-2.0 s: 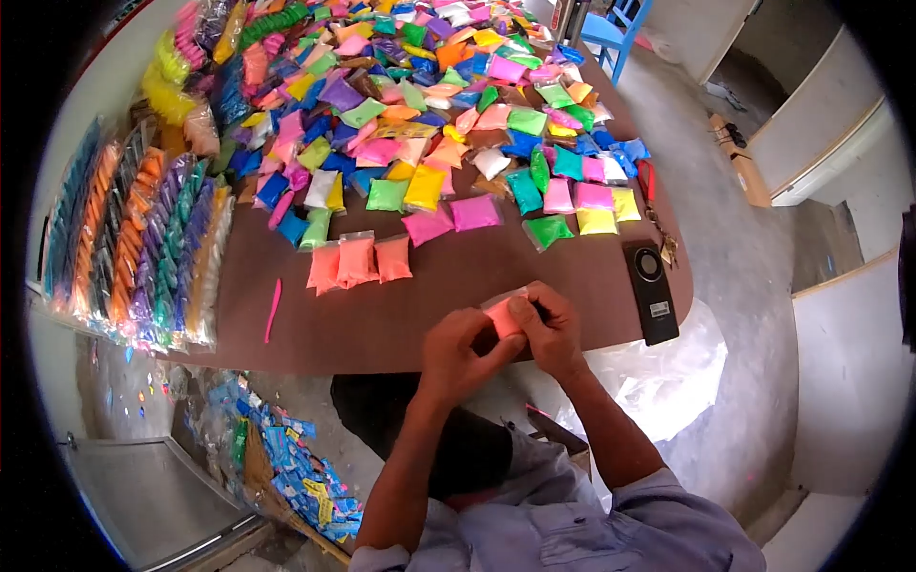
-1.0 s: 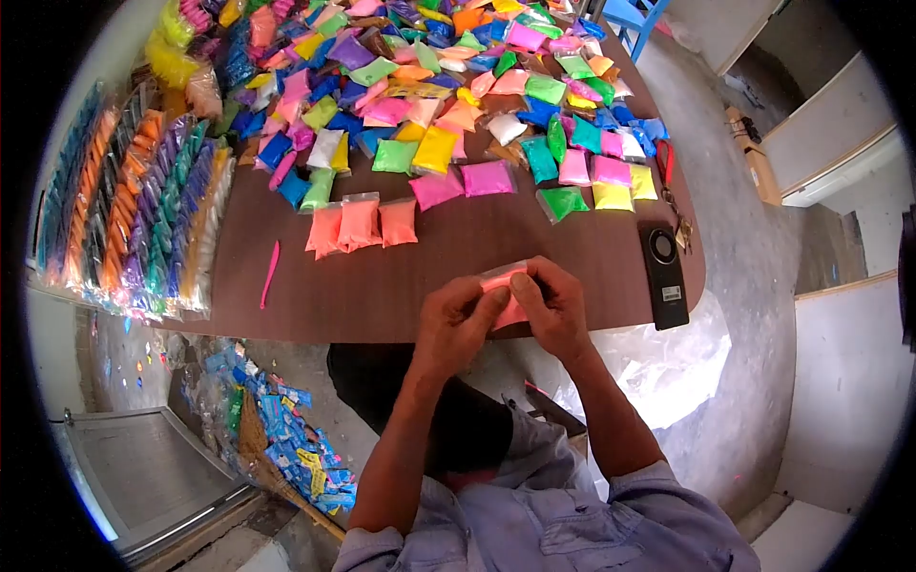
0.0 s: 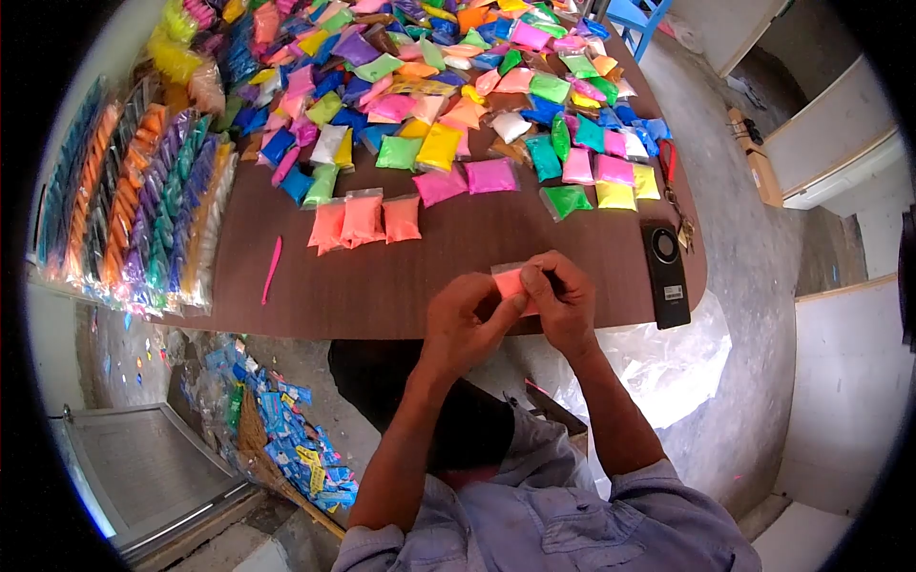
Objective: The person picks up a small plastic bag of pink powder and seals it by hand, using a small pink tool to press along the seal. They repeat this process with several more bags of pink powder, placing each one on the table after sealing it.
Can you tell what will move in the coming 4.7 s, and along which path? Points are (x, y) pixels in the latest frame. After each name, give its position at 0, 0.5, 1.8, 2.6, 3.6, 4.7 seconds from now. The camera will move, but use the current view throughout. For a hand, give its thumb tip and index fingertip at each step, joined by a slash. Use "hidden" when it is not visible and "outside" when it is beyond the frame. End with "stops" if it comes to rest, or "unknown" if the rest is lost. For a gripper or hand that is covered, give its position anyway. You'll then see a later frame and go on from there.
small plastic bag of pink powder: (515, 287) (512, 284) (515, 272) (509, 282) (502, 288) (433, 246)
left hand: (517, 299)/(502, 295) (511, 301)/(497, 300) (510, 298)/(504, 294) (509, 292)/(499, 298) (496, 287)/(492, 293) (425, 238)/(433, 246)
right hand: (529, 271)/(524, 274) (523, 272)/(518, 276) (525, 269)/(519, 262) (523, 278)/(518, 274) (516, 275)/(514, 275) (435, 211)/(439, 220)

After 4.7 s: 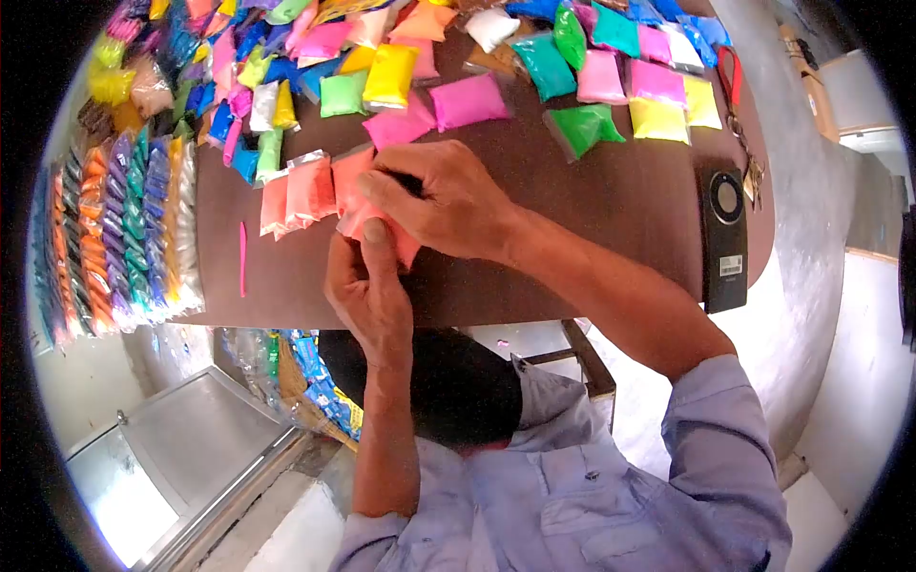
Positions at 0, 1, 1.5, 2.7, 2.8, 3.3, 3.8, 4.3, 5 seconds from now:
left hand: (365, 219)/(388, 219) (379, 222)/(387, 207) (395, 223)/(404, 220) (374, 218)/(395, 226) (379, 220)/(396, 230) (366, 224)/(390, 221) (361, 224)/(392, 224) (367, 225)/(398, 232) (380, 223)/(405, 225)

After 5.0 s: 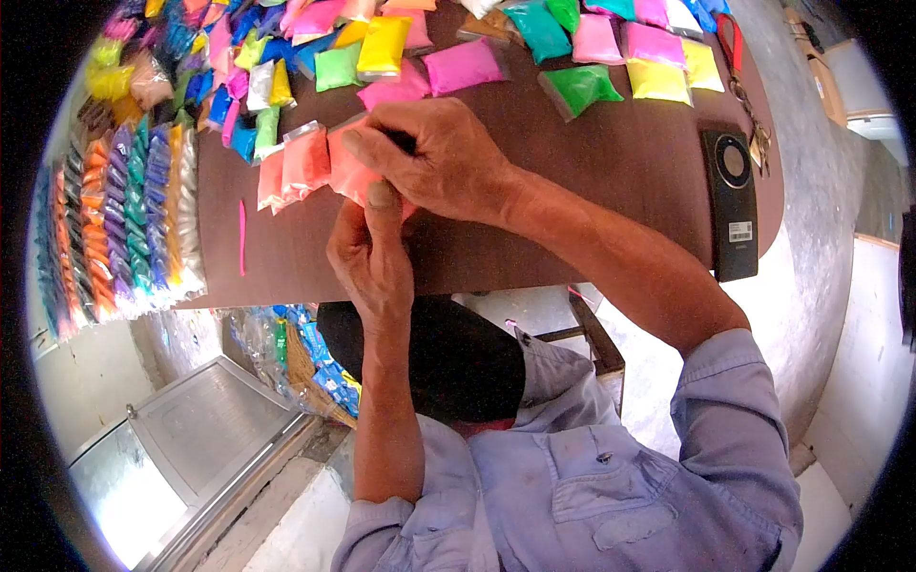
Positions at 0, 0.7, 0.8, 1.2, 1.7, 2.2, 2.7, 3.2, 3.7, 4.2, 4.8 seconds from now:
small plastic bag of pink powder: (372, 182) (372, 173) (372, 172) (371, 176) (375, 184) (377, 196) (380, 205) (384, 211) (382, 213) (385, 212) (377, 202)
left hand: (371, 185)/(400, 189) (380, 181)/(404, 190) (380, 183)/(403, 187) (380, 186)/(401, 194) (368, 189)/(391, 185) (356, 188)/(383, 177) (350, 189)/(380, 182) (346, 189)/(374, 175) (347, 191)/(381, 186) (346, 193)/(371, 179) (351, 191)/(384, 188)
right hand: (351, 145)/(373, 155) (353, 139)/(380, 152) (353, 140)/(377, 152) (353, 140)/(374, 151) (358, 148)/(369, 148) (347, 160)/(367, 163) (348, 164)/(370, 160) (351, 167)/(367, 166) (352, 168)/(370, 166) (352, 171)/(371, 168) (345, 168)/(367, 167)

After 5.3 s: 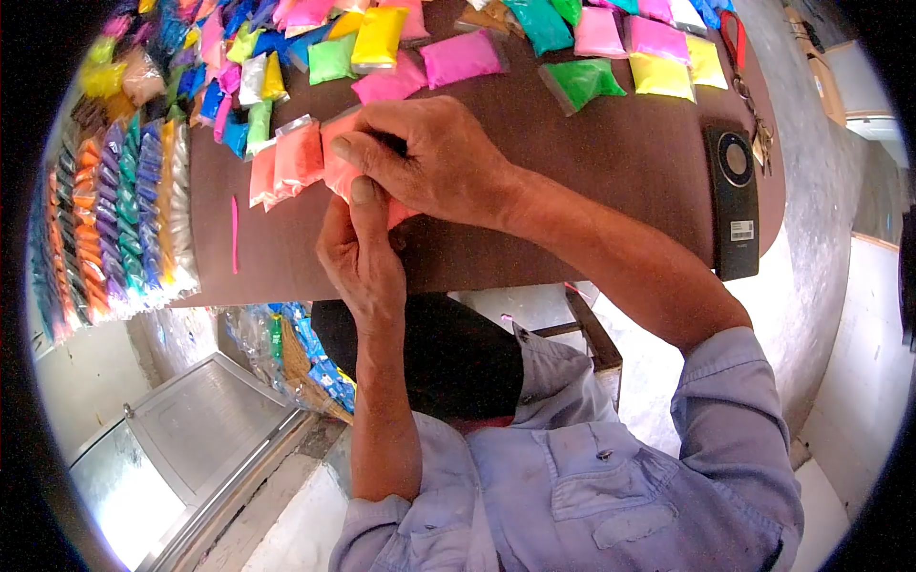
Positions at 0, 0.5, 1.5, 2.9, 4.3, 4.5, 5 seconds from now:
small plastic bag of pink powder: (368, 183) (368, 186) (369, 172) (367, 170) (388, 171) (392, 196) (399, 197)
left hand: (354, 182)/(386, 178) (354, 184)/(385, 178) (374, 185)/(393, 179) (395, 186)/(387, 171) (390, 190)/(400, 195) (395, 199)/(405, 207) (392, 199)/(395, 217)
right hand: (346, 149)/(356, 143) (341, 143)/(364, 151) (344, 134)/(362, 143) (347, 125)/(368, 139) (385, 122)/(396, 127) (405, 155)/(406, 165) (404, 162)/(408, 168)

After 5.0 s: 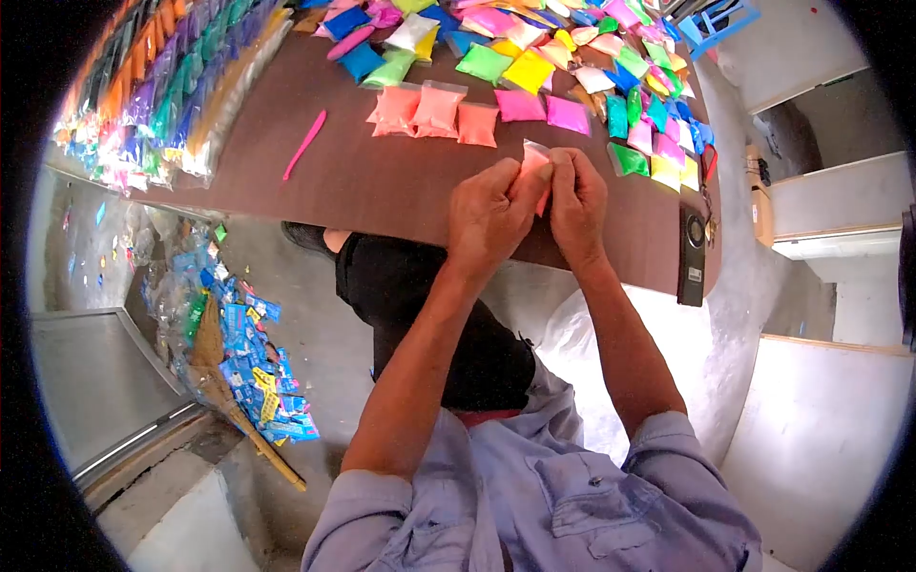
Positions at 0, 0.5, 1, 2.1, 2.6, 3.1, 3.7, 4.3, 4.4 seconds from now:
small plastic bag of pink powder: (535, 174) (530, 182) (526, 191) (537, 199) (541, 191) (540, 179) (543, 174) (546, 168) (548, 167)
left hand: (542, 171)/(519, 188) (531, 173)/(518, 184) (531, 170)/(515, 182) (536, 175)/(530, 182) (543, 183)/(531, 191) (542, 177)/(523, 190) (549, 184)/(528, 197) (547, 184)/(533, 193) (551, 187)/(538, 194)
right hand: (557, 154)/(544, 161) (553, 159)/(542, 165) (546, 169)/(542, 168) (548, 173)/(547, 160) (560, 169)/(559, 158) (558, 165)/(549, 164) (561, 162)/(551, 159) stops

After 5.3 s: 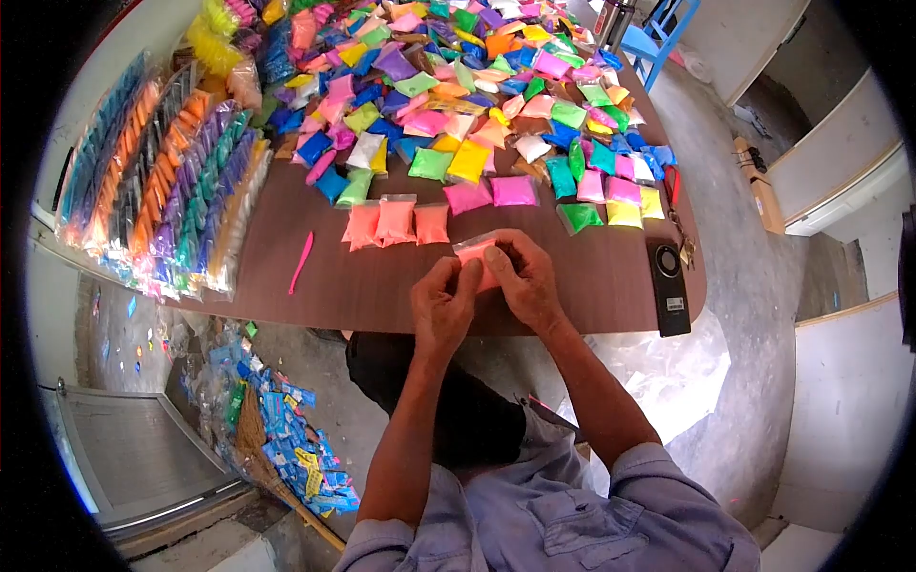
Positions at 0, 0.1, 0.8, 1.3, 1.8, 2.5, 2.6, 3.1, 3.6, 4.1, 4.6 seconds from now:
small plastic bag of pink powder: (479, 262) (481, 260) (481, 273) (482, 275) (474, 267) (475, 261) (481, 261) (479, 271) (477, 278) (500, 275) (503, 272)
left hand: (475, 265)/(468, 275) (478, 263)/(472, 273) (478, 261)/(475, 265) (474, 262)/(472, 268) (479, 267)/(476, 275) (478, 273)/(476, 270) (485, 274)/(480, 278) (480, 272)/(470, 287) (472, 269)/(461, 286) (448, 278)/(439, 264) (460, 284)/(455, 274)
right hand: (491, 250)/(487, 242) (492, 248)/(489, 240) (491, 253)/(487, 246) (488, 255)/(485, 248) (488, 251)/(484, 246) (488, 251)/(483, 253) (491, 249)/(487, 253) (490, 249)/(485, 252) (487, 253)/(482, 258) (512, 259)/(522, 240) (495, 311)/(502, 261)

